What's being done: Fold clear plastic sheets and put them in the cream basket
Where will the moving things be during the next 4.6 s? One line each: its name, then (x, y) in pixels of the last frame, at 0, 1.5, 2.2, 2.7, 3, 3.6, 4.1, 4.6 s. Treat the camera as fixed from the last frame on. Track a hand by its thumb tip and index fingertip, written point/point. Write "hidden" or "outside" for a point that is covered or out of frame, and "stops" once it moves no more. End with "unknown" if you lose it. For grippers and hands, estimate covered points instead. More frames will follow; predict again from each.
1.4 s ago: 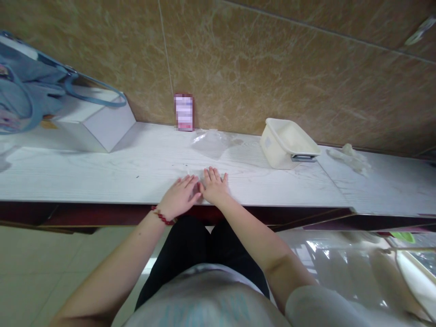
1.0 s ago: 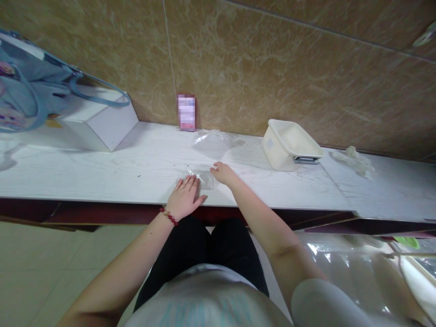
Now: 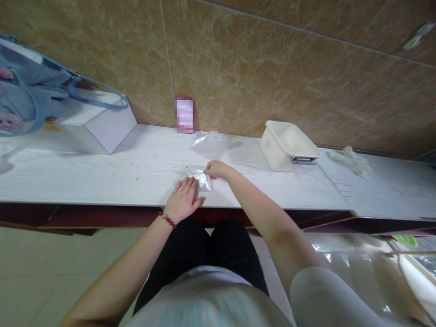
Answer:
small folded clear plastic sheet: (200, 180) (218, 150) (220, 157) (218, 158) (218, 158) (220, 159) stops
left hand: (203, 197)/(198, 181) (215, 145)/(222, 146) (216, 157)/(220, 151) (214, 154)/(215, 152) (216, 152)/(217, 150) (217, 154)/(216, 154) (219, 156)/(219, 155) (215, 152)/(221, 154)
right hand: (204, 174)/(205, 176) (222, 150)/(225, 151) (222, 153)/(223, 153) (222, 153)/(221, 152) (223, 154)/(223, 151) (222, 151)/(222, 154) (220, 157)/(221, 156) (225, 160)/(224, 157)

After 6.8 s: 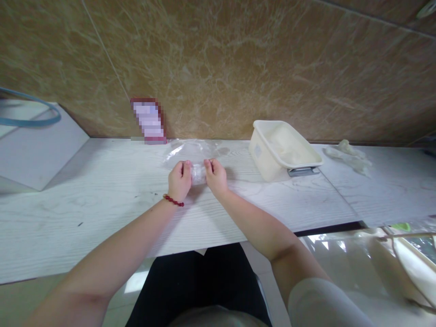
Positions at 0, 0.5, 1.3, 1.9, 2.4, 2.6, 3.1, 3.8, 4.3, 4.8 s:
small folded clear plastic sheet: (198, 173) (199, 173) (202, 180) (198, 169) (254, 129) (289, 127) (278, 141) hidden hidden hidden
left hand: (188, 162)/(190, 171) (186, 162)/(189, 171) (201, 173)/(199, 174) (193, 164)/(192, 165) (192, 166)/(194, 162) (192, 166)/(195, 163) (195, 168)/(197, 167) (197, 170)/(198, 170) (192, 168)/(195, 168) (191, 179)/(195, 169)
right hand: (206, 160)/(206, 169) (206, 159)/(208, 169) (205, 161)/(208, 172) (201, 167)/(205, 166) (258, 128)/(258, 126) (295, 128)/(294, 127) (273, 128)/(279, 129) (274, 118)/(279, 117) (218, 149)/(215, 149) (209, 162)/(207, 161)

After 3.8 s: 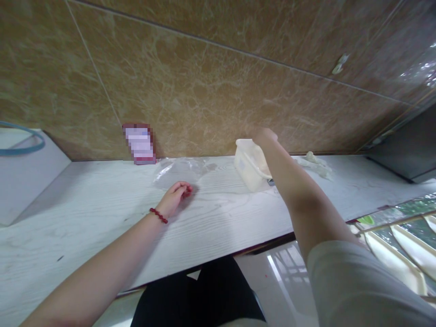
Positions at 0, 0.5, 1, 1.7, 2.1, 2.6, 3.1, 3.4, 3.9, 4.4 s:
left hand: (188, 187)/(189, 187) (183, 186)/(186, 185) (183, 196)/(185, 186) (183, 191)/(183, 192) (183, 190)/(183, 191) (185, 190)/(185, 190) (185, 188)/(185, 190) (185, 188)/(185, 189) (186, 190)/(186, 190) (189, 190)/(187, 188)
right hand: (252, 138)/(256, 137) (207, 167)/(204, 167) (199, 178)/(197, 178) (191, 192)/(188, 187) (192, 186)/(189, 187) stops

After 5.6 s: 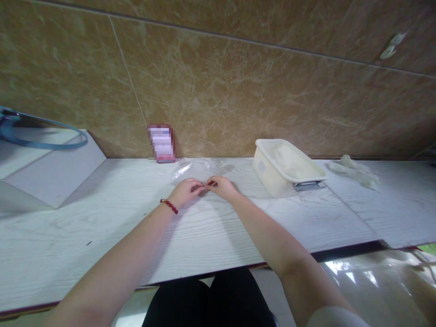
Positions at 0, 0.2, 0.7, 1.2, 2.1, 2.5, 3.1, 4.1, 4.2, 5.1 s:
left hand: (204, 188)/(204, 189) (203, 187)/(204, 189) (203, 188)/(204, 188) (203, 187)/(203, 188) (198, 185)/(198, 185) (197, 182)/(196, 183) (196, 183)/(196, 183) (203, 187)/(204, 186) (204, 189)/(205, 186) (199, 185)/(200, 183)
right hand: (206, 188)/(206, 187) (206, 188)/(206, 188) (204, 186)/(205, 187) (205, 183)/(205, 186) (209, 179)/(208, 179) (211, 176)/(211, 177) (207, 184)/(209, 175) (203, 187)/(206, 183) (204, 187)/(206, 184) (207, 181)/(205, 182)

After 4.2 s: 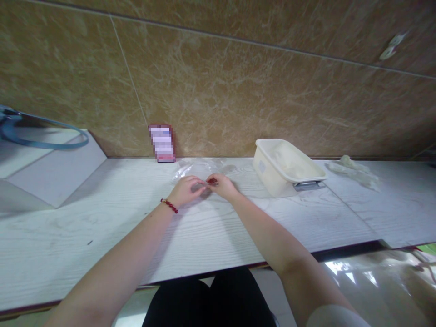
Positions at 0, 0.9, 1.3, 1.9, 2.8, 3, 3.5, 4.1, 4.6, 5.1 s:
large clear plastic sheet: (203, 172) (203, 171) (203, 171) (206, 173) (215, 171) (220, 167) (227, 165) (243, 162) (264, 161) (255, 156)
left hand: (205, 189)/(206, 185) (199, 185)/(201, 182) (201, 185)/(204, 184) (207, 197)/(207, 198) (185, 183)/(188, 178) (189, 183)/(192, 180) (192, 181)/(199, 181) (181, 170)/(186, 170) (186, 174)/(184, 174) (207, 171)/(201, 153)
right hand: (204, 187)/(206, 183) (207, 181)/(205, 182) (207, 181)/(205, 182) (218, 171)/(217, 172) (245, 160)/(245, 163) (250, 160)/(249, 162) (248, 159)/(247, 161) (274, 154)/(271, 156) (289, 134)/(288, 136) (271, 124)/(273, 126)

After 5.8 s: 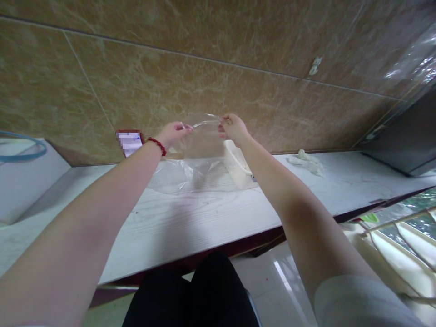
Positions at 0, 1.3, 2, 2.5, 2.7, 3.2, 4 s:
large clear plastic sheet: (204, 142) (199, 221) (194, 216) stops
left hand: (192, 132)/(191, 131) (182, 247)/(190, 237) (185, 249)/(195, 240) stops
right hand: (219, 119)/(220, 121) (219, 210)/(217, 204) (208, 193)/(208, 181) (213, 183)/(211, 176) (216, 179)/(214, 174) (205, 194)/(199, 187) (209, 189)/(207, 178)

